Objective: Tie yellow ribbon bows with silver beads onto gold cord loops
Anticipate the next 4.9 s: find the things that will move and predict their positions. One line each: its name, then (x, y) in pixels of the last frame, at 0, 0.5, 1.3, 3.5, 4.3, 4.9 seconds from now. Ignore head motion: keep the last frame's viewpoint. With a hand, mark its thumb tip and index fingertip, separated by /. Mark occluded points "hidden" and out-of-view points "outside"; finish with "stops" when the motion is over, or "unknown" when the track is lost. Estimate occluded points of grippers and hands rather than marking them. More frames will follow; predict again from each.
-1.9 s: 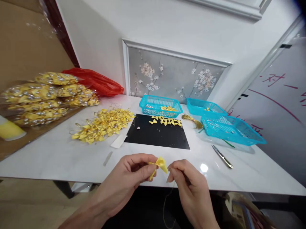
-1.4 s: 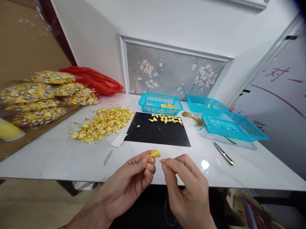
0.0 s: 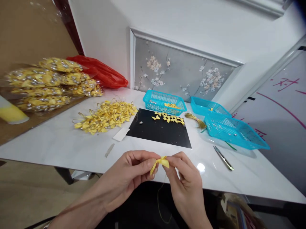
yellow ribbon bow: (160, 163) (160, 165) (160, 165) (146, 148) (143, 148) hidden
needle with yellow thread: hidden hidden hidden (210, 175) (195, 175) (169, 157)
silver bell bead: (141, 122) (141, 122) (141, 122) (141, 122) (146, 129) (155, 140)
left hand: (159, 161)/(160, 160) (159, 162)/(159, 161) (159, 164)/(160, 163) (143, 146)/(146, 148) (150, 121)/(150, 118) (160, 146)/(156, 139)
right hand: (168, 162)/(159, 161) (169, 164)/(158, 163) (169, 163)/(158, 162) (231, 171)/(232, 167) (204, 167)/(203, 159) (177, 156)/(170, 159)

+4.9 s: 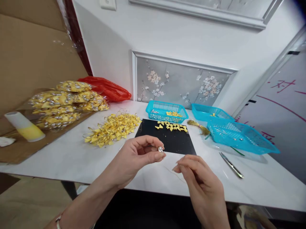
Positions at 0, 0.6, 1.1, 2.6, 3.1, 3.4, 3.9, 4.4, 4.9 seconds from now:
yellow ribbon bow: hidden hidden hidden (153, 157) (154, 160) (156, 158) (164, 163) (160, 165) (161, 166)
needle with yellow thread: (175, 166) (166, 155) (166, 155) hidden hidden hidden (164, 168) (168, 170) (168, 169)
silver bell bead: (161, 149) (162, 157) (163, 156) (149, 157) (152, 160) (153, 161) (161, 170) stops
left hand: (166, 155)/(162, 148) (166, 160)/(164, 156) (163, 159)/(167, 155) (150, 159)/(151, 161) (153, 161)/(155, 163) (153, 161)/(155, 163) (156, 168)/(164, 171) (158, 169)/(158, 151) (158, 171)/(158, 153)
right hand: (183, 165)/(176, 168) (174, 156)/(164, 156) (171, 159)/(165, 157) unknown

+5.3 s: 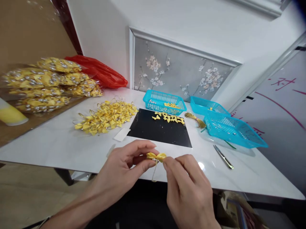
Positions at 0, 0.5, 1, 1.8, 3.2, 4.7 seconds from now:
yellow ribbon bow: (156, 156) (157, 162) (159, 166) (157, 167) (156, 166) (155, 168)
needle with yellow thread: (163, 161) (163, 164) hidden hidden (168, 157) (200, 125)
silver bell bead: (156, 161) (157, 165) (160, 170) (158, 171) (154, 171) (149, 171)
left hand: (153, 160)/(156, 149) (151, 161)/(157, 167) (150, 168)/(157, 175) (151, 168)/(153, 171) (156, 167)/(152, 165) (153, 163)/(152, 157)
right hand: (171, 165)/(162, 161) (171, 168)/(162, 167) (169, 170)/(160, 170) (170, 170)/(161, 171) (171, 156)/(166, 158) (208, 116)/(210, 121)

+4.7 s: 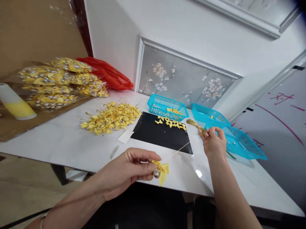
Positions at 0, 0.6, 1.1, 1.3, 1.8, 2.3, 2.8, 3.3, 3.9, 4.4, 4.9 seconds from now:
yellow ribbon bow: (162, 170) (165, 174) (162, 178) (161, 179) (160, 171) (166, 170) (162, 171) (161, 175) (161, 174) (156, 167) (158, 156)
needle with yellow thread: (203, 132) (190, 142) (174, 153) (166, 159) hidden hidden hidden (176, 158) (169, 158) hidden hidden
silver bell bead: (156, 173) (159, 180) (157, 178) (158, 178) (160, 176) (160, 175) (160, 174) (157, 175) (157, 174) (154, 169) (156, 159)
left hand: (160, 165)/(159, 159) (164, 172)/(169, 171) (162, 182)/(166, 175) (162, 183)/(166, 178) (164, 177)/(166, 174) (162, 169)/(165, 173) (162, 173)/(162, 171) (159, 178)/(159, 171) (159, 177)/(157, 167) (156, 168)/(159, 158) (156, 156)/(162, 157)
right hand: (211, 124)/(212, 129) (168, 159)/(160, 163) (165, 165)/(164, 173) (166, 158)/(166, 166) (166, 171)/(165, 177) (167, 172)/(167, 181) (165, 173)/(164, 181) (178, 159)/(174, 164) (171, 161)/(167, 160) (163, 162)/(160, 167) (166, 153)/(164, 158)

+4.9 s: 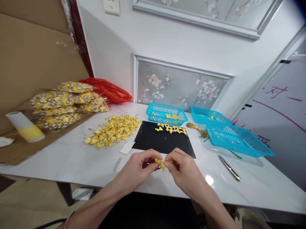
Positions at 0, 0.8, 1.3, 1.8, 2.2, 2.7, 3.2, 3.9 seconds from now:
yellow ribbon bow: (160, 164) (154, 152) stops
silver bell bead: (158, 167) (152, 154) stops
large gold cord bundle with pink tie: (199, 129) (199, 129) (194, 123) (191, 125) (184, 131) (156, 143) (156, 148) (148, 144)
left hand: (158, 164)/(163, 164) (154, 145)/(156, 144) (152, 146)/(154, 143) (150, 147)/(153, 146) (171, 149)/(174, 145) (161, 142)/(165, 144) (163, 149)/(166, 149) (152, 143)/(155, 138)
right hand: (168, 160)/(166, 165) (190, 155)/(185, 150) (192, 128)/(194, 125) (192, 128)/(195, 125) (189, 136)/(188, 132) (173, 151)/(169, 148) (170, 151)/(165, 154) (160, 145)/(156, 149)

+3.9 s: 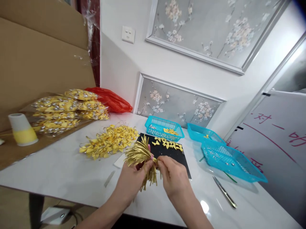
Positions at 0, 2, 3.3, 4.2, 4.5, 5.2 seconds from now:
large gold cord bundle with pink tie: (149, 158) (62, 127) (194, 150) (199, 153) stops
left hand: (153, 158)/(156, 153) (82, 129)/(78, 128) (123, 150)/(120, 144) (139, 151)/(139, 149) (144, 150)/(146, 151) (188, 174)/(190, 179)
right hand: (160, 161)/(155, 164) (143, 144)/(142, 139) (190, 146)/(193, 143) (188, 178)/(187, 183) (191, 169)/(188, 170) (193, 166)/(190, 167)

